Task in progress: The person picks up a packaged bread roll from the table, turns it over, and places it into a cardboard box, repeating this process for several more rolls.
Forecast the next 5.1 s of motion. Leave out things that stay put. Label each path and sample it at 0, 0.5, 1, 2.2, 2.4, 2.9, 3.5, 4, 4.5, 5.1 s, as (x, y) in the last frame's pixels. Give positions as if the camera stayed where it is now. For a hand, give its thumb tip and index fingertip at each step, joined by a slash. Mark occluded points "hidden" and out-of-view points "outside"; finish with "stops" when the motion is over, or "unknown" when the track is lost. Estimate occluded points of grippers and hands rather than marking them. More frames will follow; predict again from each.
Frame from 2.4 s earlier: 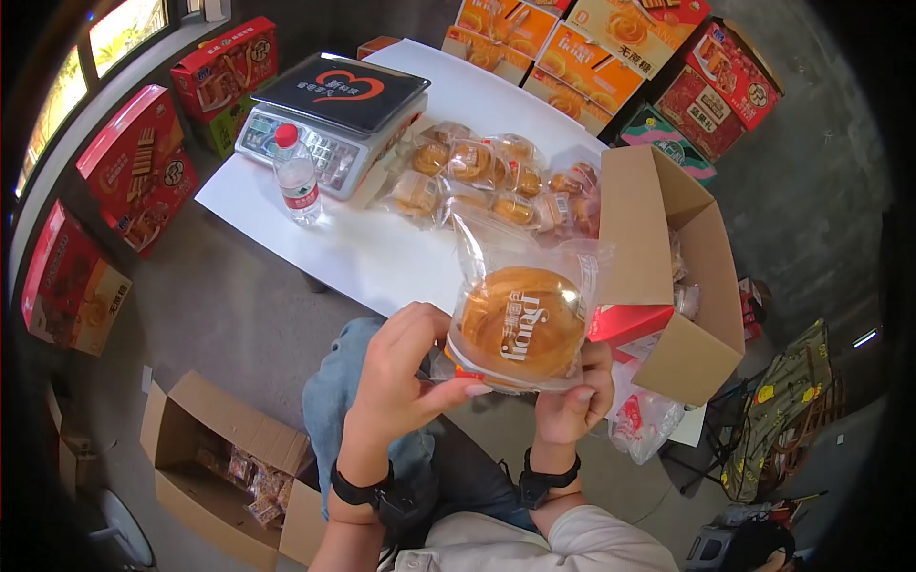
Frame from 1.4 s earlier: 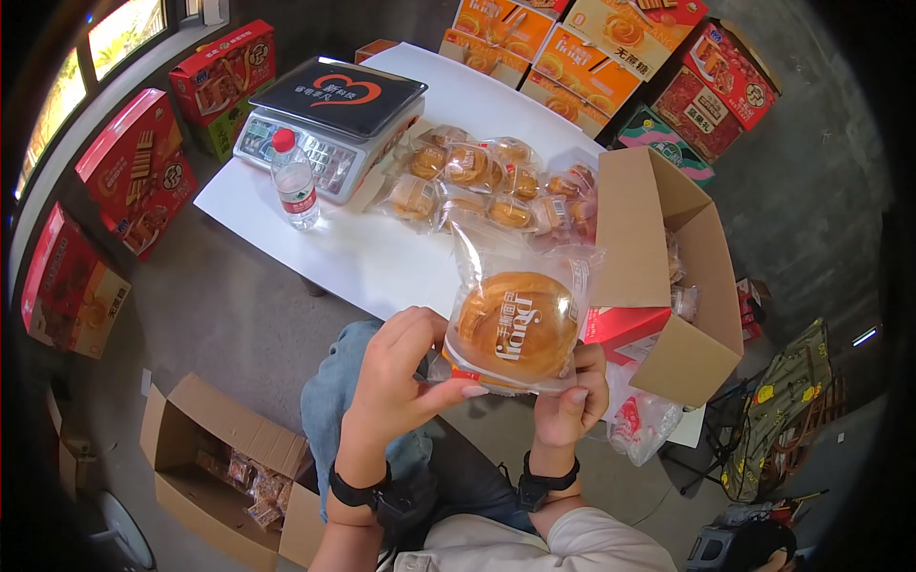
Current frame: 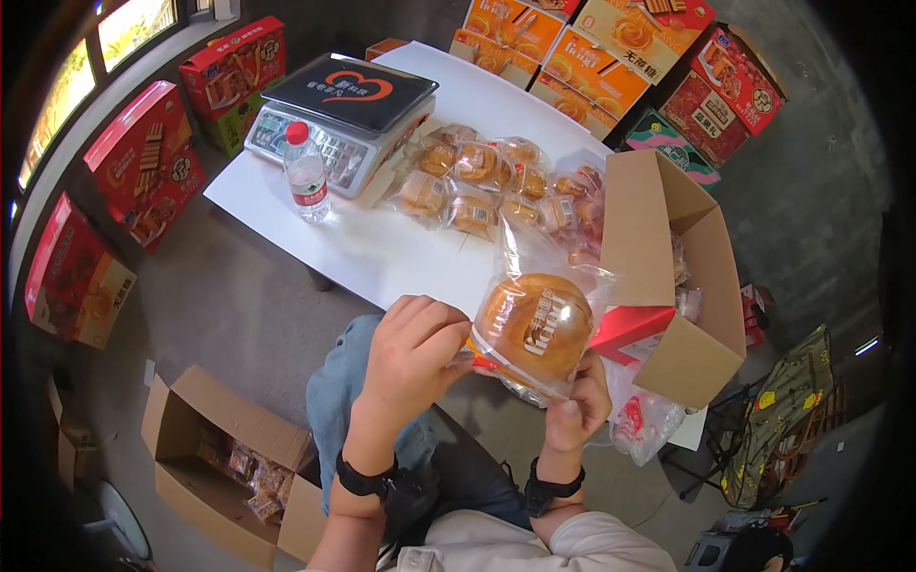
packaged bread roll: (534, 329) (529, 377) (495, 281) (531, 358) (547, 349) (574, 348) (570, 352) (553, 351) (546, 354) (547, 368)
left hand: (477, 363)/(463, 335) (462, 385)/(462, 359) (456, 322)/(427, 375) (402, 329)/(443, 332) (499, 384)/(469, 381) (515, 380)/(507, 367) (514, 386)/(503, 349) (530, 387)/(509, 336) (523, 370)/(493, 346) (518, 380)/(494, 354)
right hand: (571, 403)/(560, 401) (662, 402)/(607, 400) (654, 402)/(609, 410) (647, 397)/(606, 408) (658, 393)/(593, 389) (611, 401)/(585, 342) (597, 397)/(589, 340) (572, 400)/(583, 338) (564, 400)/(570, 338) (565, 398)/(554, 342)

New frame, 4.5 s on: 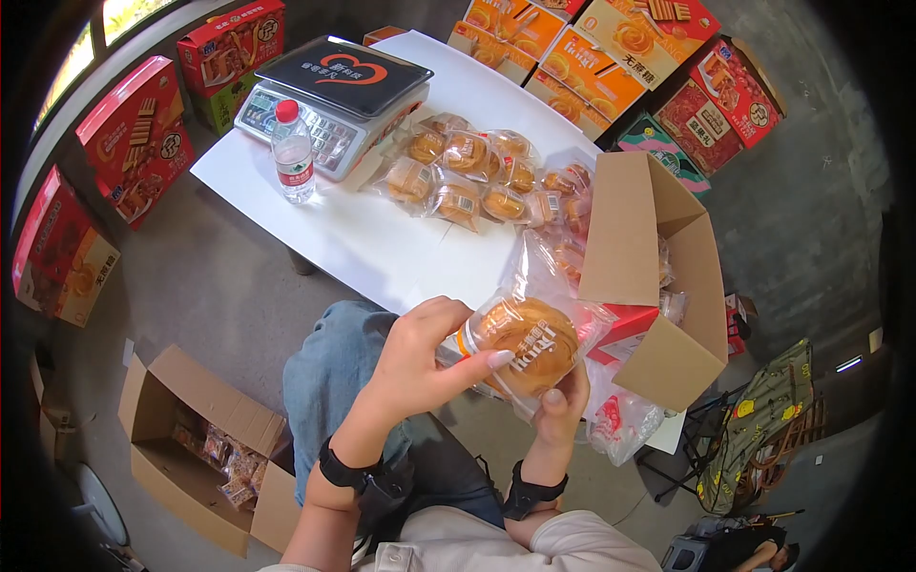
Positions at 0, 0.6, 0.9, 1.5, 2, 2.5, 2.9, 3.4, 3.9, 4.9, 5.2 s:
packaged bread roll: (527, 346) (526, 360) (635, 335) hidden hidden hidden hidden hidden hidden hidden hidden
packaged bread roll: (567, 260) (567, 260) (567, 260) (567, 260) (567, 260) (566, 262) (460, 312) (470, 330) (475, 332) (419, 451) (449, 424)
left hand: (502, 361)/(472, 334) (497, 371)/(473, 343) (482, 339)/(479, 336) (420, 435)/(442, 436) unknown
right hand: (544, 394)/(551, 332) (544, 392)/(535, 335) (666, 353)/(633, 324) (694, 324)/(670, 317) (548, 271)/(530, 286) (561, 257)/(545, 267) (486, 335)/(499, 342) (516, 347)/(536, 355) (510, 356)/(530, 368) (462, 470)/(485, 351) (486, 447)/(535, 334)

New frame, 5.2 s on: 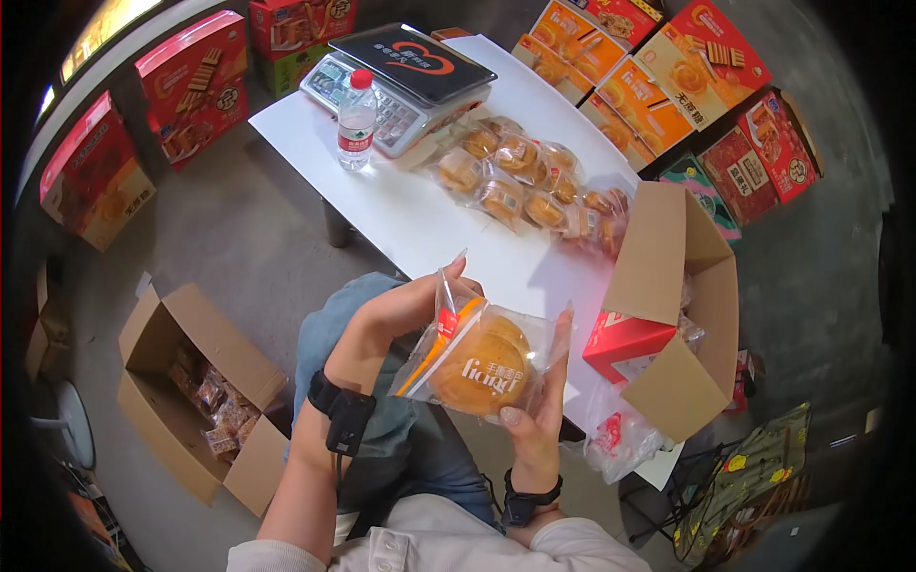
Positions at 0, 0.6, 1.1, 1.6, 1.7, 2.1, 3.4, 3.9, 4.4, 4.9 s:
packaged bread roll: (479, 363) (610, 367) (711, 326) hidden hidden hidden hidden hidden hidden hidden
packaged bread roll: (544, 212) (544, 212) (544, 212) (544, 212) (544, 212) (544, 212) (558, 281) (546, 291) (507, 304) (637, 335)
left hand: (468, 257)/(484, 322) (424, 227)/(456, 260) (407, 237)/(416, 242) (398, 250)/(399, 252) (401, 252)/(400, 254) (413, 249)/(405, 255) (476, 361)/(469, 244) (474, 363)/(479, 284) (462, 306)/(449, 265) (472, 269)/(459, 274)
right hand: (502, 408)/(562, 317) (603, 432)/(635, 364) (730, 364)/(708, 338) (679, 349)/(676, 336) (622, 311)/(603, 312) (575, 219)/(538, 233) (521, 349)/(575, 297) (519, 393)/(553, 325) (496, 394)/(609, 305) (624, 371)/(667, 360)

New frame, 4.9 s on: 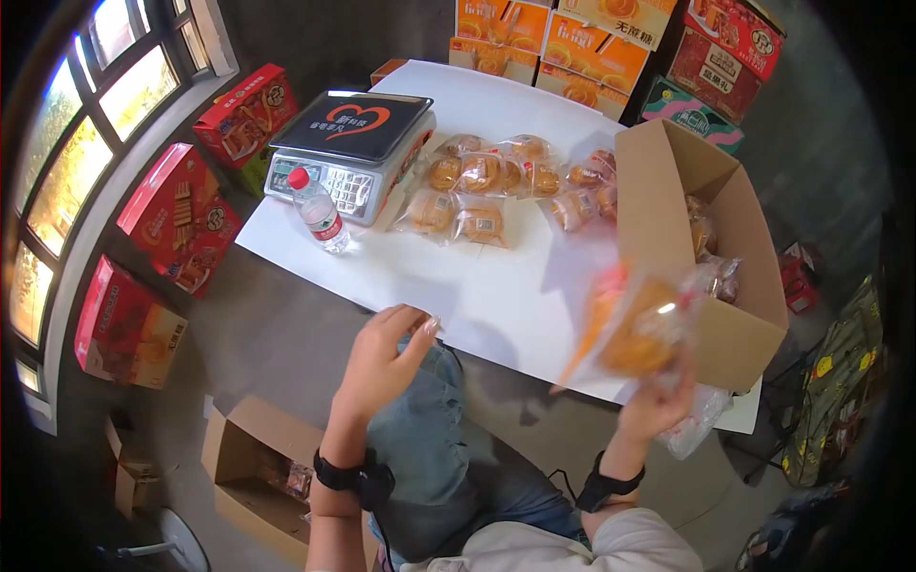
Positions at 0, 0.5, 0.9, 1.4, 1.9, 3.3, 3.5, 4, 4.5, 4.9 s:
packaged bread roll: (641, 326) (716, 276) (715, 276) hidden hidden hidden hidden hidden hidden hidden
packaged bread roll: (479, 222) (479, 222) (479, 222) (479, 222) (477, 225) (515, 357) (497, 355) (484, 357) (484, 358) (569, 346)
left hand: (438, 333)/(436, 335) (424, 342)/(418, 339) (414, 341)/(410, 338) (414, 335)/(411, 338) (402, 336)/(401, 334) (493, 456)/(412, 312) (488, 440)/(394, 315) (474, 456)/(366, 323) (476, 450)/(372, 318) (485, 441)/(413, 316)
right hand: (638, 368)/(683, 340) (716, 294)/(727, 273) (716, 296)/(715, 283) (499, 312)/(508, 286) (458, 258)/(458, 218) (559, 403)/(553, 321) (527, 391)/(590, 316) (514, 401)/(542, 348) (513, 408)/(537, 360) (599, 369)/(610, 324)

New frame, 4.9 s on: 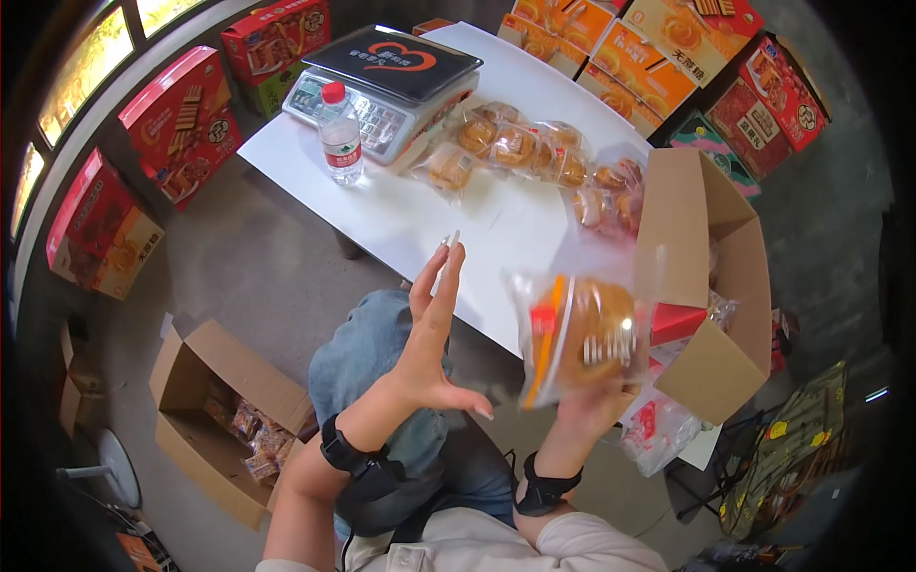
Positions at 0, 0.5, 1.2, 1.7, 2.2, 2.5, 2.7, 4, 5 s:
packaged bread roll: (591, 335) (744, 288) hidden hidden hidden hidden hidden hidden hidden
left hand: (496, 418)/(451, 261) (451, 320)/(453, 269) (436, 316)/(445, 277) (405, 279)/(424, 261) (328, 236)/(348, 227) (342, 237)/(360, 227) (347, 244)/(368, 233) (355, 233)/(366, 228) (356, 243)/(372, 232)
right hand: (626, 363)/(639, 322) (750, 347)/(743, 321) (645, 306)/(640, 283) (563, 113)/(568, 106) (621, 160)/(642, 153) (612, 171)/(631, 165) (612, 174)/(629, 164) (609, 166)/(628, 157) (604, 169)/(618, 158)

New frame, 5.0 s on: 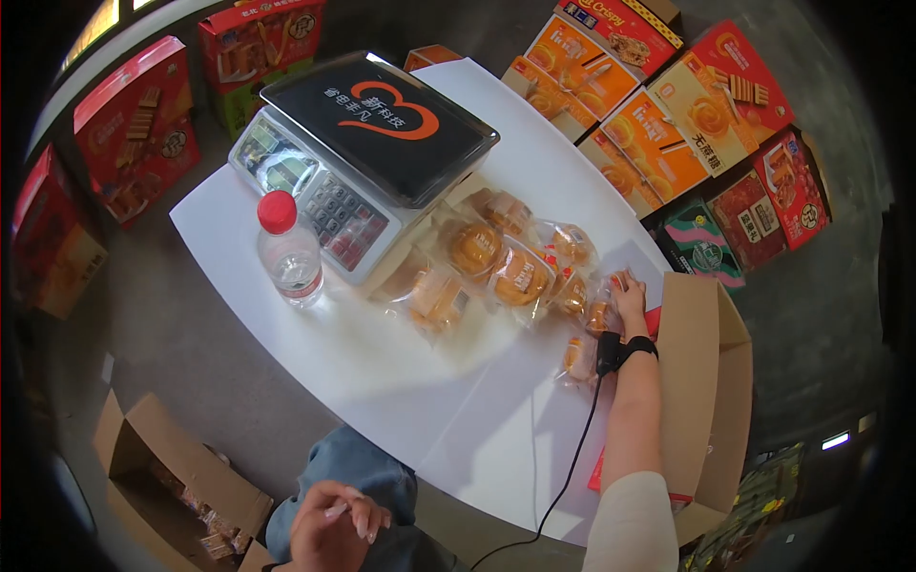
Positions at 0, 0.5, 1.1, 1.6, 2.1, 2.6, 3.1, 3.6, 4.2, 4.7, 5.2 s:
packaged bread roll: (578, 357) (578, 357) (578, 357) (578, 357) (541, 396) (530, 489) (528, 501) (529, 504) (518, 501) (509, 486) (514, 504)
packaged bread roll: (615, 290) (597, 318) (615, 357) stops
packaged bread roll: (600, 313) (586, 342) (610, 419) (613, 426) stops
left hand: (335, 505)/(356, 494) (394, 534)/(421, 512) unknown
right hand: (608, 283)/(625, 268) (601, 295)/(601, 290) (538, 404)/(553, 372) (529, 464)/(582, 429) (541, 443)/(588, 421) (603, 542)/(567, 516) (598, 556)/(567, 529) (599, 558)/(568, 531) (590, 562)/(556, 533) (591, 563)/(525, 542) outside/(549, 551)

